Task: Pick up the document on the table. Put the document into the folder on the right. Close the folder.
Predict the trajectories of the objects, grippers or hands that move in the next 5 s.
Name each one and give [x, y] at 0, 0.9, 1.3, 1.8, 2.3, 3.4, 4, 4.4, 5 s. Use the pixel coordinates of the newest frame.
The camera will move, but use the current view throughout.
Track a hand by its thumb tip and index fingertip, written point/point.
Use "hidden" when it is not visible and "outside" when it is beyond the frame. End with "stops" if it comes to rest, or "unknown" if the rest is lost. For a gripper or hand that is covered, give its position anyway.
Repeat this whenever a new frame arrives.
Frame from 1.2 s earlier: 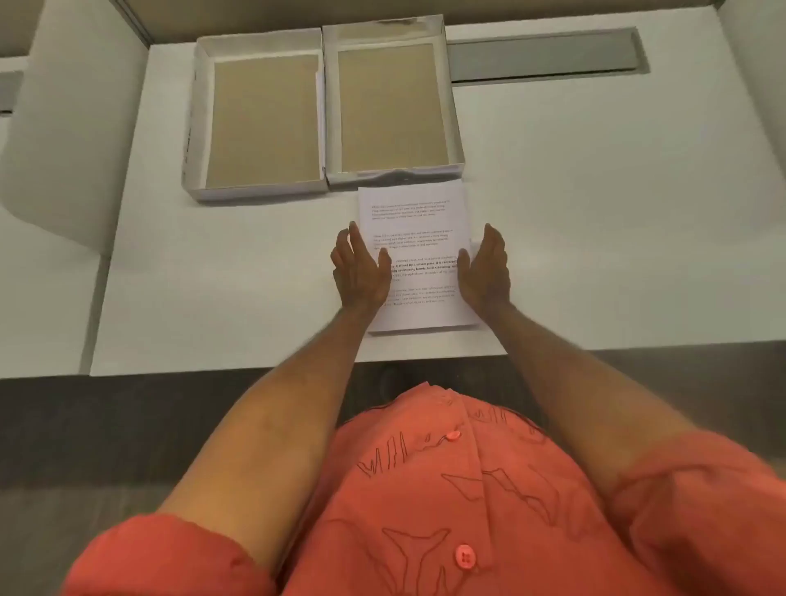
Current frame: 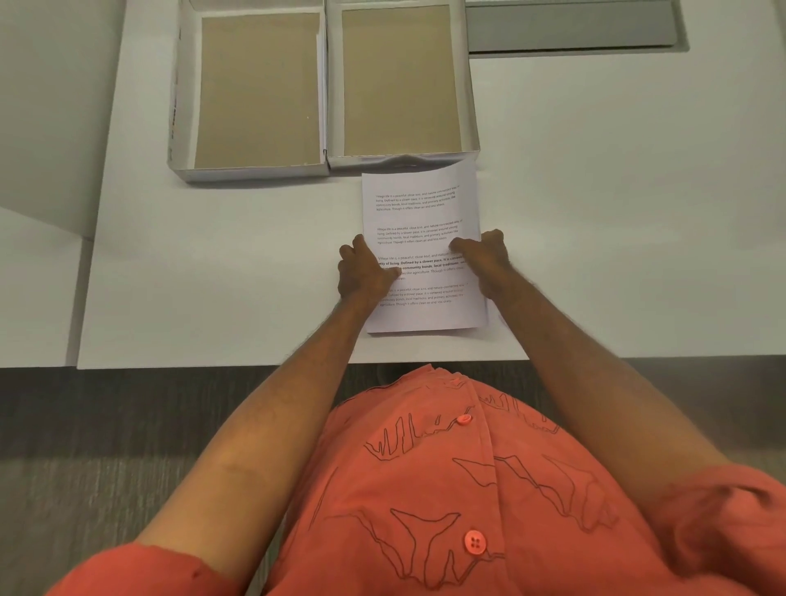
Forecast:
stack of printed white paper: [424, 249] [400, 231] [440, 207] [443, 233] [423, 148] [395, 78] stops
left hand: [399, 271]/[361, 244] [385, 253]/[359, 230] [388, 227]/[388, 196] [394, 256]/[395, 229] [377, 202]/[376, 185] [368, 118]/[340, 86] [345, 118]/[332, 98] [278, 161]/[212, 168] [279, 162]/[226, 150]
right hand: [451, 245]/[474, 241] [447, 234]/[447, 218] [487, 230]/[497, 196] [481, 259]/[476, 235] [463, 199]/[465, 173] [437, 113]/[456, 84] [386, 128]/[390, 106] [323, 158]/[323, 134] [324, 160]/[323, 135]

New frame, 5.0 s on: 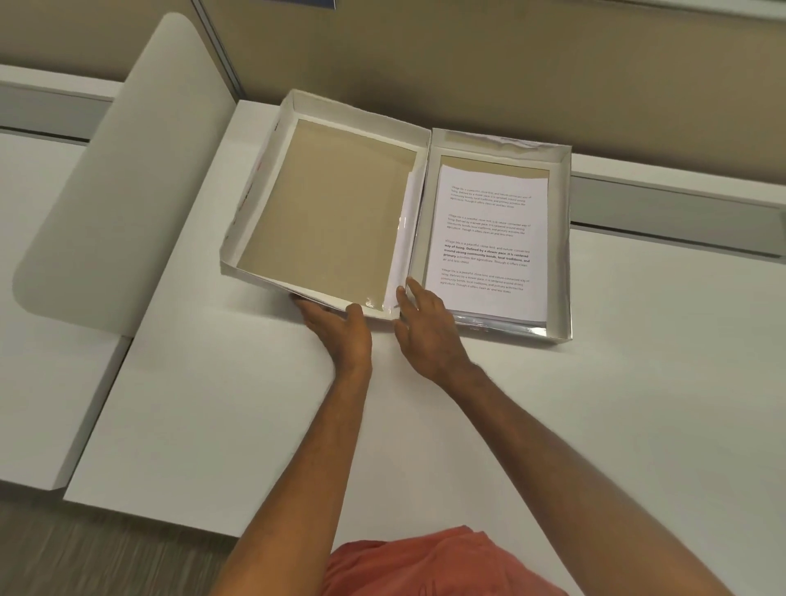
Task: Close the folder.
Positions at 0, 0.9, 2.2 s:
white cardboard box folder: [415, 224] [487, 214] [495, 234]
left hand: [354, 314]/[300, 290] [428, 296]/[451, 257] [443, 326]/[461, 286]
right hand: [401, 321]/[404, 289] [604, 281]/[584, 275] [589, 324]/[567, 305]

